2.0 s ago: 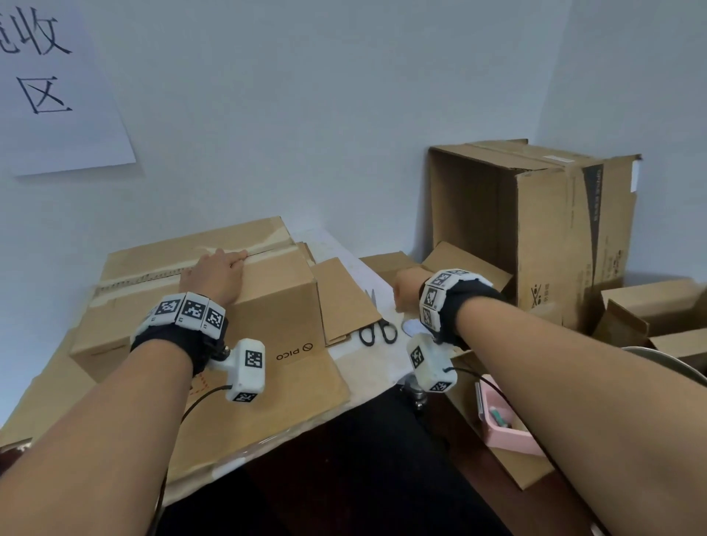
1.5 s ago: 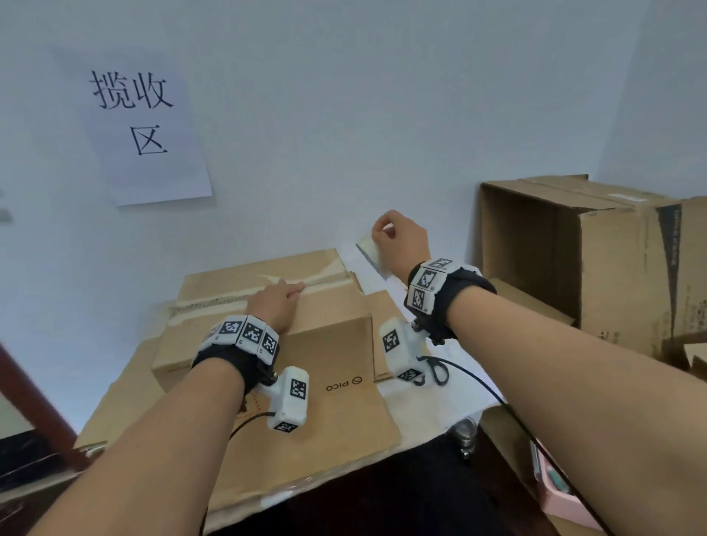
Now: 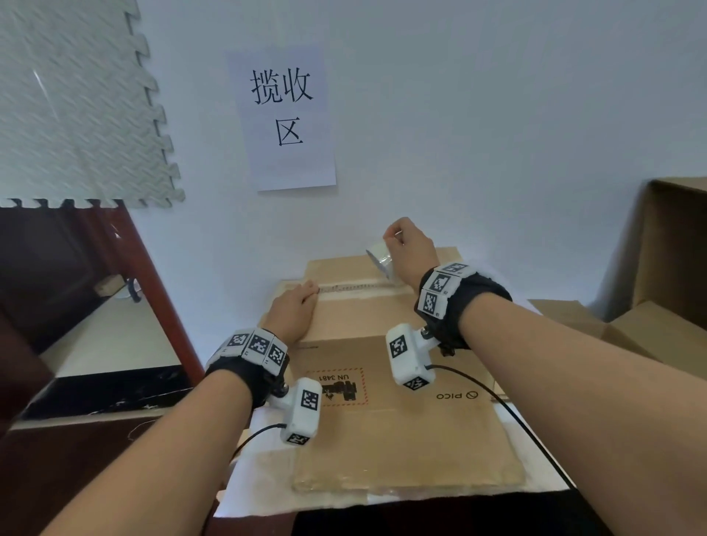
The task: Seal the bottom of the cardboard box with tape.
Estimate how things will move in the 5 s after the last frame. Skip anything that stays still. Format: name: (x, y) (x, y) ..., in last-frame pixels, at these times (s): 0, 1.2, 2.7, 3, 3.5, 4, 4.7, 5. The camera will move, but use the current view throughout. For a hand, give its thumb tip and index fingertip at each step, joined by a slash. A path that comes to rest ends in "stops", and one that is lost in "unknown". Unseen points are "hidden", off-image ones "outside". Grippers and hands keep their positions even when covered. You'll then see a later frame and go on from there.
roll of clear tape: (381, 257) (330, 278) (327, 281) (342, 279) (346, 275) (342, 278) (333, 280) (331, 283)
left hand: (316, 294)/(319, 283) (292, 268)/(301, 266) (308, 278)/(315, 286) (304, 277)/(308, 278) (299, 280)/(305, 279) (299, 283)/(312, 282) (293, 276)/(291, 286) (280, 284)/(279, 293)
right hand: (394, 234)/(387, 236) (316, 250)/(311, 255) (306, 249)/(338, 273) (311, 262)/(344, 259) (326, 241)/(355, 252) (337, 245)/(346, 258) (310, 252)/(334, 270) (307, 257)/(327, 270)

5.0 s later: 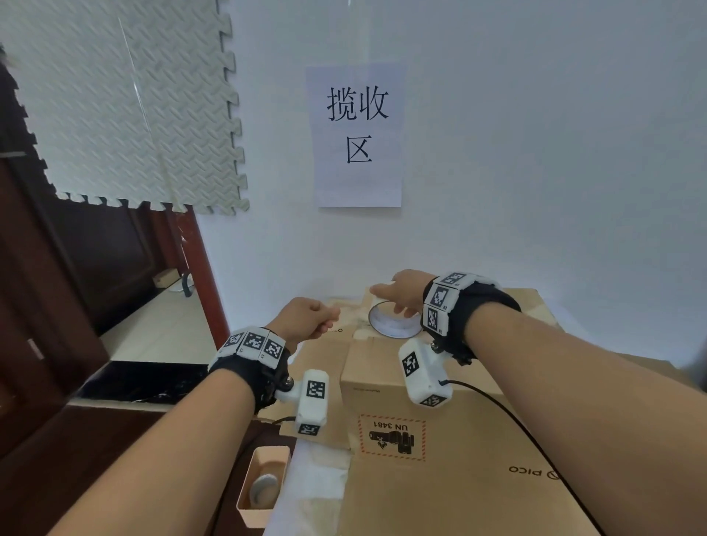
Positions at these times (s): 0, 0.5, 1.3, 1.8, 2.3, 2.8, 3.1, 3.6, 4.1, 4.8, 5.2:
roll of clear tape: (394, 316) (377, 318) (375, 321) (375, 320) (379, 323) (387, 329) (388, 329) (391, 331) (395, 321) (436, 335) (461, 334)
left hand: (339, 310)/(336, 320) (340, 320)/(343, 330) (357, 331)/(357, 343) (360, 333)/(357, 348) (376, 341)/(378, 332) (390, 343)/(389, 350) (386, 342)/(385, 353) (390, 342)/(369, 313) (384, 338)/(366, 318) (378, 337)/(364, 312) (379, 339)/(366, 311)
right hand: (371, 286)/(390, 300) (369, 290)/(388, 304) (367, 290)/(388, 302) (369, 292)/(387, 308) (367, 291)/(386, 306) (371, 289)/(390, 307) (371, 289)/(391, 307) (370, 291)/(393, 308) (372, 274)/(386, 306) (384, 288)/(414, 299) (394, 293)/(424, 305)

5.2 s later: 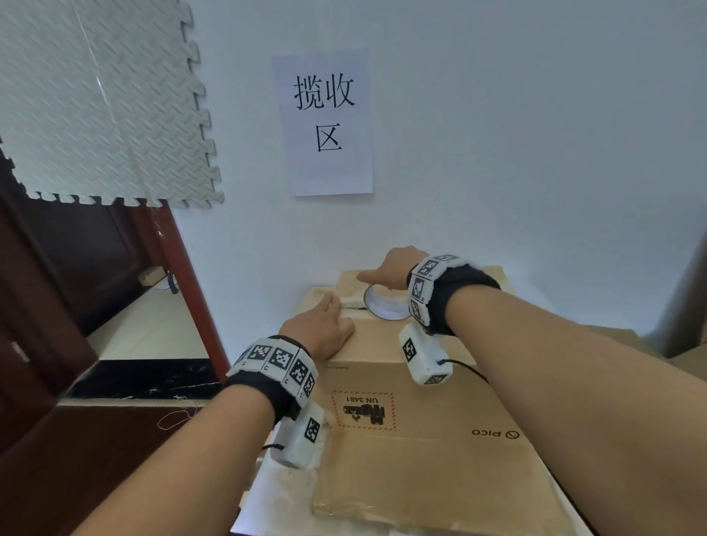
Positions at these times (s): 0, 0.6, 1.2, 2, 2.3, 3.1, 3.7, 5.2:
brown PICO cardboard box: (422, 359) (422, 359) (422, 359) (411, 356) (395, 344) (415, 342) (429, 345) (432, 350)
roll of clear tape: (388, 300) (391, 297) (450, 284) stops
left hand: (348, 319)/(337, 294) (357, 320)/(345, 302) (351, 323)/(348, 308) (318, 303)/(305, 326) (374, 319)/(344, 309) (377, 310)/(369, 294) (402, 316)/(412, 311) (444, 354)/(444, 328)
right hand: (360, 275)/(390, 285) (360, 257)/(384, 272) (446, 273)/(459, 270) (520, 318)/(500, 306) (473, 328)/(456, 325) (472, 311)/(503, 302) (477, 326)/(495, 314) (458, 328)/(463, 325)

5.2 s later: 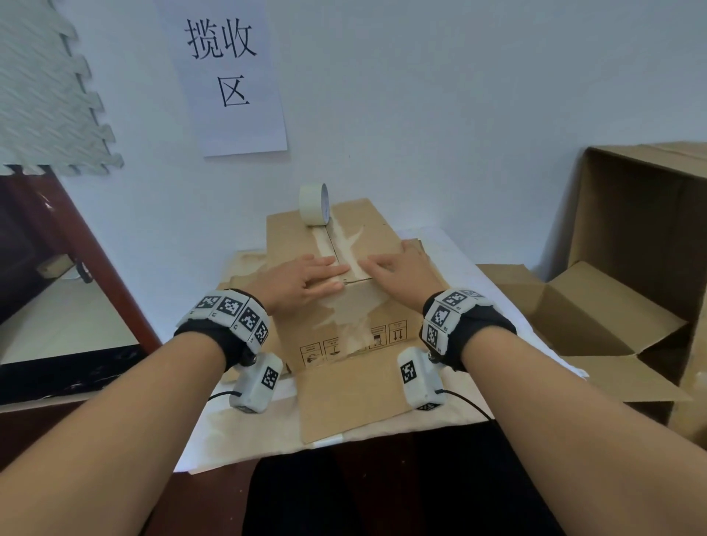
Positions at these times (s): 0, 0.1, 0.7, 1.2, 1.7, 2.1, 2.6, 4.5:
roll of clear tape: (315, 204) (315, 204) (301, 194) (311, 194) (317, 214) (322, 217) (330, 222) (374, 311)
right hand: (360, 262)/(370, 262) (368, 234)/(373, 265) (326, 202)/(331, 200) (324, 203)/(327, 202) (330, 212)/(333, 211) (322, 209)/(322, 224) (341, 218)/(334, 227) (345, 270)/(350, 287)

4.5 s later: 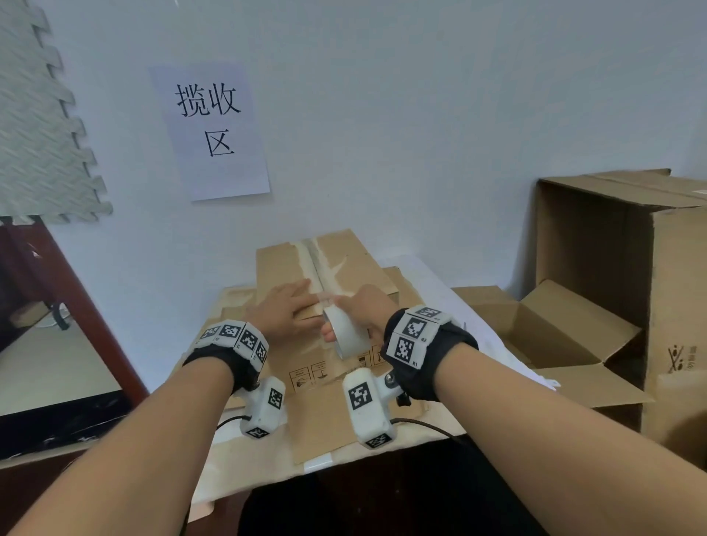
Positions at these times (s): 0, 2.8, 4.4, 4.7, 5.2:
roll of clear tape: (347, 329) (344, 361) (355, 353) stops
black-handled scissors: hidden (466, 355) (487, 333) (453, 279) (363, 251)
left hand: (327, 319)/(328, 294) (337, 314)/(340, 292) (341, 316)/(340, 290) (317, 326)/(305, 286) (304, 329)/(304, 293)
right hand: (326, 298)/(332, 314) (329, 320)/(336, 340) (472, 349)/(477, 350) (444, 296)/(445, 299) (372, 274)/(372, 256)

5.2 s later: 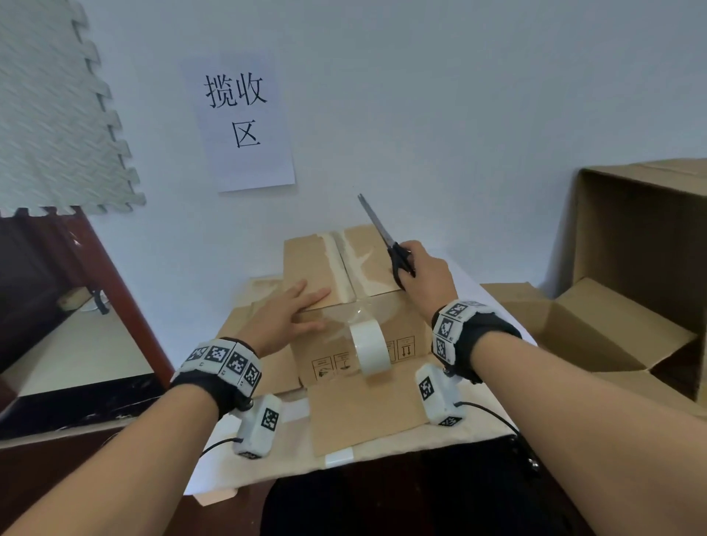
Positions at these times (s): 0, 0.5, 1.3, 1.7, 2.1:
brown PICO cardboard box: (351, 304) (370, 299) (377, 298) stops
roll of clear tape: (370, 346) (370, 346) (370, 346) (390, 345) (393, 362)
black-handled scissors: (390, 243) (382, 267) (380, 271) stops
left hand: (327, 323)/(328, 286) (344, 318)/(351, 284) (362, 305)/(364, 329) (391, 319)/(393, 333) (391, 328)/(388, 342)
right hand: (398, 268)/(399, 249) (401, 280)/(399, 265) (385, 287)/(405, 269) (384, 290)/(404, 276) (384, 294)/(403, 274)

